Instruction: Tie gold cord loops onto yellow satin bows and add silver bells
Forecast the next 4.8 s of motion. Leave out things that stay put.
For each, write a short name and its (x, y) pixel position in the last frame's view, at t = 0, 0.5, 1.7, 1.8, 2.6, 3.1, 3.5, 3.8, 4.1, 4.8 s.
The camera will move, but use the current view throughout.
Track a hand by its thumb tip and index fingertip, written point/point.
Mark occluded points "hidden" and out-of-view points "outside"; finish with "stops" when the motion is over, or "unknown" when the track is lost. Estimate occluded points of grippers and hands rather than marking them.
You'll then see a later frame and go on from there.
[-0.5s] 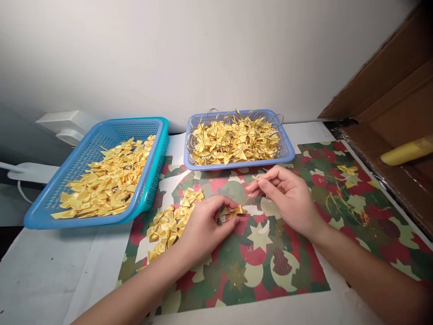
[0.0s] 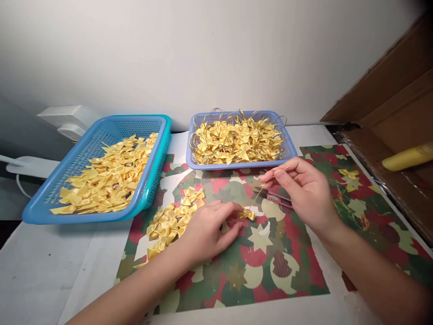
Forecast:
yellow satin bow with gold cord loop: (248, 214) (247, 218) (241, 214) (242, 215) (240, 214) (240, 213) (239, 213) (238, 212) (238, 216) (240, 217)
pink-handled thread snips: (274, 197) (274, 197) (274, 197) (274, 197) (274, 197) (274, 197) (274, 197) (274, 197) (274, 197) (266, 187)
needle with green thread: (259, 192) (242, 184) (227, 187) (227, 187) (221, 183) (218, 182) (218, 183) (211, 182) (211, 183) (216, 181)
left hand: (242, 224)/(243, 217) (257, 201)/(258, 215) (230, 172)/(238, 177) (231, 173)/(239, 177) (223, 167)/(230, 171) (220, 164)/(226, 171) (220, 166)/(228, 173) (213, 163)/(220, 168) (215, 165)/(221, 170) (216, 167)/(223, 172)
right hand: (274, 169)/(272, 177) (247, 189)/(250, 198) (242, 218)/(241, 218) (244, 219)/(242, 215) (243, 215)/(246, 222) (246, 216)/(245, 220) (247, 214)/(246, 221) (248, 212)/(249, 222) (249, 215)/(245, 222) (271, 192)/(274, 193)

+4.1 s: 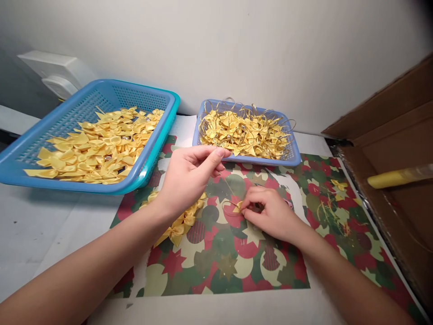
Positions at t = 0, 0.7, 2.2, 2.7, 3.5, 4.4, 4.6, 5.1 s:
yellow satin bow with gold cord loop: (239, 208) (243, 208) (243, 208) (239, 206) (262, 208) (262, 202) (260, 192) (259, 185)
pink-handled thread snips: (288, 203) (270, 183) (265, 184) (276, 180) stops
needle with green thread: (221, 169) (227, 168) (224, 184) hidden hidden hidden hidden hidden
left hand: (230, 150)/(233, 158) (231, 153)/(235, 160) (222, 187)/(213, 202) (223, 185)/(224, 182) (258, 211)/(251, 202) (245, 194)/(246, 198) (248, 189)/(247, 194) (247, 198)/(247, 200)
right hand: (247, 208)/(243, 215) (272, 190)/(273, 192) (264, 185)/(272, 186) (242, 210)/(243, 213) (258, 198)/(258, 200) (255, 205)/(265, 215) (254, 201)/(260, 216) (258, 197)/(255, 202)

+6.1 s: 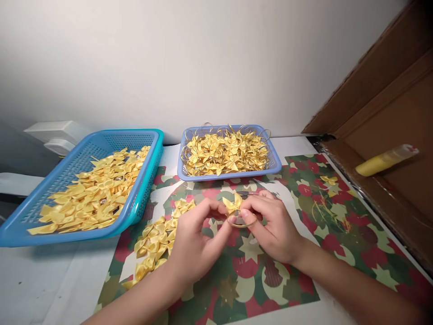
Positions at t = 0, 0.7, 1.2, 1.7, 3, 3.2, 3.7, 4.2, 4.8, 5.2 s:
yellow satin bow with gold cord loop: (233, 204) (234, 214) (236, 224) (240, 218) (235, 217) (236, 216) (232, 230) (236, 232) (231, 208) (227, 204)
left hand: (229, 217)/(228, 219) (235, 227)/(229, 239) (237, 217)/(238, 213) (236, 215)/(227, 219) (229, 216)/(226, 232) (230, 216)/(226, 235) (235, 228)/(228, 242) (234, 222)/(229, 243) (231, 208)/(228, 231) (227, 205)/(224, 230)
right hand: (244, 211)/(247, 225) (245, 214)/(250, 230) (244, 222)/(248, 233) (251, 210)/(256, 217) (246, 215)/(254, 232) (247, 216)/(257, 234) (241, 222)/(246, 234) (243, 217)/(253, 231) (253, 205)/(258, 199) (256, 195)/(259, 197)

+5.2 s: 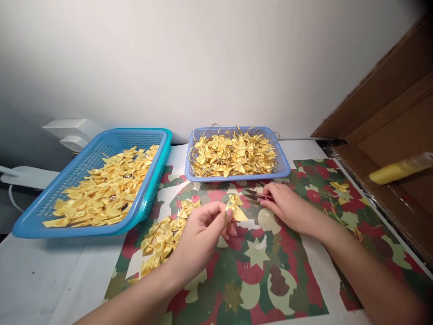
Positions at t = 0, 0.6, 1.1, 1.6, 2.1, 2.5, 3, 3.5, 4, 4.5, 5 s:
yellow satin bow with gold cord loop: (235, 208) (233, 208) (233, 208) (233, 209) (238, 210) (242, 209) (242, 210) (242, 210) (240, 208) (237, 208) (245, 216)
pink-handled thread snips: (260, 196) (258, 208) (252, 210) (252, 211) (267, 200) (261, 210) (261, 210) (262, 209) (271, 197) (287, 199) (276, 198)
left hand: (235, 208)/(232, 233) (234, 215)/(234, 240) (234, 216)/(232, 240) (234, 216)/(233, 241) (234, 217)/(234, 233) (234, 220)/(237, 230) (233, 220)/(239, 227) (234, 219)/(237, 231) (234, 216)/(233, 233) (232, 206)/(234, 229) (238, 210)/(233, 228)
right hand: (263, 199)/(266, 201) (260, 213)/(253, 204) (260, 216)/(249, 205) (260, 216)/(249, 207) (271, 205)/(261, 198) (267, 213)/(255, 207) (264, 212)/(254, 208) (264, 210)/(257, 209) (273, 201)/(266, 199) (259, 205)/(283, 208) (252, 201)/(259, 204)

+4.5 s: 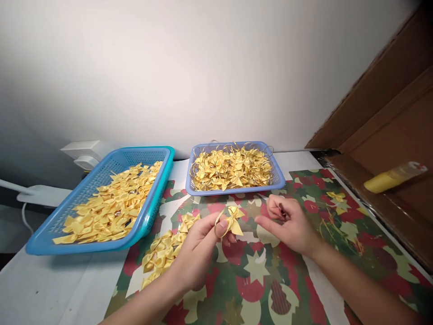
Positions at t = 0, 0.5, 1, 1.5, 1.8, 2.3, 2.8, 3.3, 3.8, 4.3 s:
yellow satin bow with gold cord loop: (233, 220) (241, 229) (206, 132) hidden hidden hidden hidden hidden hidden hidden
pink-handled thread snips: (281, 210) (271, 210) (243, 229) (244, 225) (244, 224) (249, 221) stops
short gold cord: hidden hidden hidden hidden hidden hidden (228, 260) (236, 248) (237, 246) (241, 257)
left hand: (229, 219)/(231, 242) (234, 222)/(230, 241) (208, 132)/(205, 135) (198, 140)/(198, 136) (200, 210)/(201, 211) (194, 251)/(196, 254) (227, 264)/(228, 258) (234, 247)/(228, 269) (231, 240)/(236, 238) (240, 258)/(243, 265)
right hand: (254, 217)/(278, 220) (249, 214)/(256, 216) (245, 231)/(245, 231) (243, 227)/(242, 223) (243, 228)/(240, 226) (223, 236)/(225, 242) (235, 252)/(237, 263) (243, 245)/(242, 252) (246, 252)/(242, 261) (243, 251)/(238, 253)

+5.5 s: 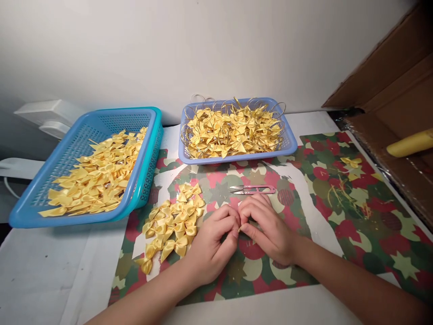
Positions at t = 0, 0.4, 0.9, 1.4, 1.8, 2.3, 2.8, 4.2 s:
short gold cord: (239, 229) (238, 229) (236, 231) (232, 234) (230, 227) (232, 223) (230, 225) (228, 227)
left hand: (237, 226)/(234, 245) (236, 223)/(229, 243) (233, 219)/(229, 238) (221, 211)/(227, 220) (226, 213)/(231, 222) (227, 212)/(230, 218) (225, 209)/(227, 215) (218, 205)/(218, 208)
right hand: (243, 222)/(247, 231) (244, 222)/(248, 228) (239, 227)/(246, 234) (243, 240)/(249, 245) (237, 245)/(242, 234) (236, 226)/(240, 231) (238, 224)/(239, 235) (242, 242)/(244, 250)

